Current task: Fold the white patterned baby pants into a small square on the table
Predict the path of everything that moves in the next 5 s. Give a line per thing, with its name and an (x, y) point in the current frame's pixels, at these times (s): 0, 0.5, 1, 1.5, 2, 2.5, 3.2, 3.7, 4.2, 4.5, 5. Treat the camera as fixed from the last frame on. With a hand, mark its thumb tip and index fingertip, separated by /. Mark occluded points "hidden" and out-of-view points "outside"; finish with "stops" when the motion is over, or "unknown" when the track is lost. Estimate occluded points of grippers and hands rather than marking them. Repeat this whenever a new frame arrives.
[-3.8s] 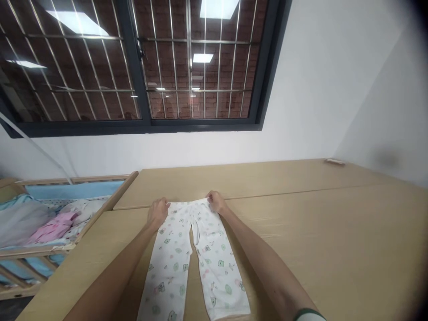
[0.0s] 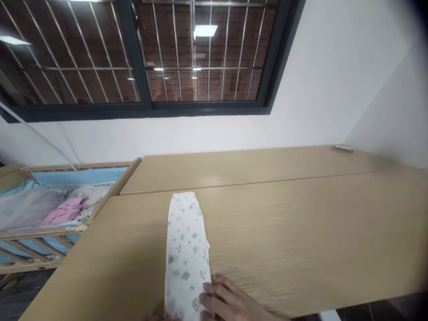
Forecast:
white patterned baby pants: (187, 257) (191, 241) (190, 226) (189, 223) (191, 228) (189, 227) (188, 212) (189, 205) (186, 206) (190, 205) (187, 203)
right hand: (211, 320)/(196, 313) (208, 247)/(205, 248) (197, 198)/(198, 197) (181, 234)/(170, 220) (179, 219)/(172, 207) (189, 219)/(185, 209) (201, 209)/(198, 209) (199, 195)/(201, 191) (187, 208)/(184, 196) (198, 204)/(198, 192) (198, 210)/(192, 196)

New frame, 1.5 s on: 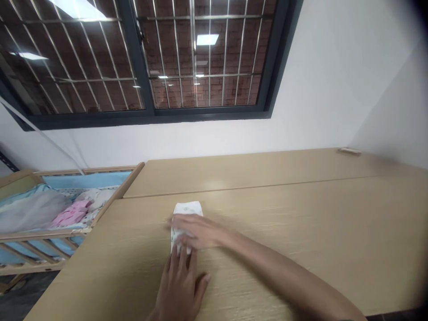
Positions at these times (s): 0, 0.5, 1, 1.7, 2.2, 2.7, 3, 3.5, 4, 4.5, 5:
white patterned baby pants: (187, 226) (190, 232) (188, 231) (187, 216) (189, 209) (186, 210) (190, 209) (187, 206) (197, 212) stops
left hand: (201, 269)/(196, 247) (197, 273)/(198, 248) (176, 258)/(182, 248) (178, 220)/(176, 222) (176, 206)/(174, 205) (193, 220)/(185, 202) (187, 219)/(179, 203) (183, 216)/(183, 204) (191, 222)/(185, 208) (205, 239)/(202, 221) (211, 246)/(206, 228)
right hand: (179, 237)/(169, 223) (179, 223)/(171, 210) (187, 223)/(184, 213) (200, 212)/(197, 213) (199, 199)/(200, 195) (187, 212)/(184, 200) (197, 208)/(198, 196) (197, 214)/(191, 200) (197, 197)/(199, 187) (192, 204)/(187, 195) (191, 219)/(181, 211)

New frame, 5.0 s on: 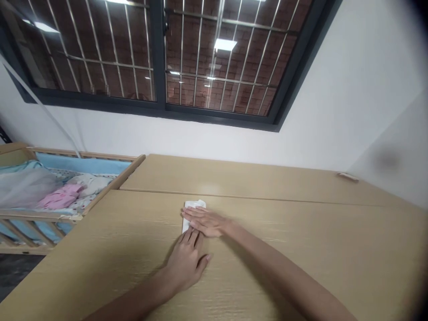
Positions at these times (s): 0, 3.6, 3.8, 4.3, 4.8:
white patterned baby pants: (194, 216) (161, 292) (187, 271) (189, 245) (191, 243)
left hand: (208, 255)/(204, 235) (78, 241)/(83, 225) (144, 197)/(146, 197) (173, 194)/(170, 192) (192, 203)/(191, 201)
right hand: (191, 223)/(181, 213) (211, 215)/(207, 209) (220, 191)/(217, 191) (216, 198)/(213, 196) (214, 196)/(214, 195)

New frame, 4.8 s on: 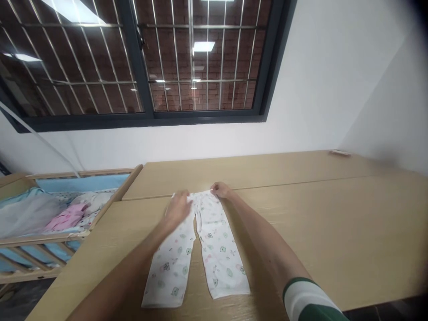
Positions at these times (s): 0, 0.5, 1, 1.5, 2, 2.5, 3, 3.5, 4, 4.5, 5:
white patterned baby pants: (197, 239) (196, 237) (177, 248) (174, 247) (174, 242) (174, 246) (188, 247) (188, 249) (193, 251) (194, 222) (193, 220)
left hand: (191, 201)/(191, 199) (243, 279)/(239, 287) (155, 285)/(153, 306) (143, 299)/(142, 308) (173, 320)/(170, 298) outside/(172, 294) outside/(193, 291) outside/(188, 309) (175, 303)/(188, 290) (182, 199)/(184, 200) (202, 259)/(194, 239)
right hand: (212, 192)/(212, 191) (210, 189)/(212, 187) (179, 186)/(180, 181) (170, 192)/(169, 189) (147, 304)/(133, 281) (168, 213)/(167, 201) (180, 202)/(176, 195) outside/(194, 293) (215, 292)/(204, 288) (196, 198)/(196, 198) (180, 232)/(171, 217)

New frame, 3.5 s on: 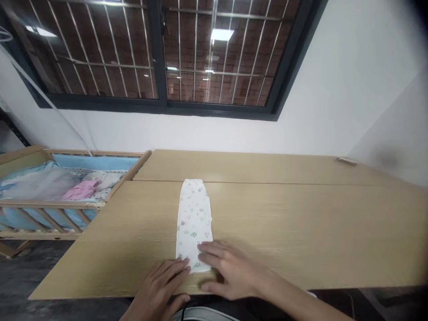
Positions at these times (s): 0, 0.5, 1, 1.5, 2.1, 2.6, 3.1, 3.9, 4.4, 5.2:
white patterned baby pants: (194, 225) (200, 224) (198, 206) (199, 202) (199, 208) (198, 207) (200, 204) (201, 205) (201, 202) (201, 206)
left hand: (186, 289)/(191, 269) (184, 260)/(195, 253) (190, 184)/(191, 185) (204, 235)/(198, 219) (200, 238)/(197, 224) (186, 223)/(191, 224) (187, 212)/(187, 217) (189, 196)/(189, 196) (210, 212)/(203, 194) (199, 217)/(199, 200)
right hand: (204, 290)/(197, 258) (217, 255)/(208, 252) (202, 185)/(202, 185) (188, 210)/(181, 197) (188, 202)/(182, 191) (194, 200)/(192, 192) (217, 223)/(208, 216) (213, 199)/(215, 197) (198, 216)/(194, 197) (207, 216)/(206, 194)

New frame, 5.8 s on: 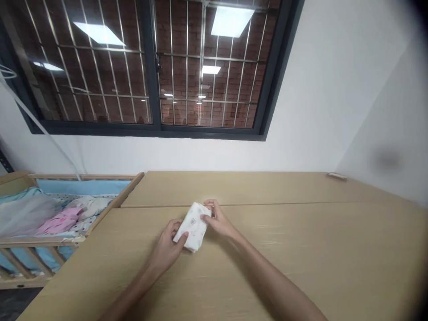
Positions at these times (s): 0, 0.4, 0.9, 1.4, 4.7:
white patterned baby pants: (194, 226) (193, 233) (192, 230) (192, 232) (157, 297)
left hand: (186, 230)/(184, 222) (186, 239)/(184, 233) (209, 275)/(212, 257) (210, 276)/(201, 243) (113, 233)/(109, 225)
right hand: (202, 215)/(205, 204) (193, 219)/(197, 211) (182, 258)/(168, 247) (190, 224)/(184, 214) (200, 229)/(195, 218)

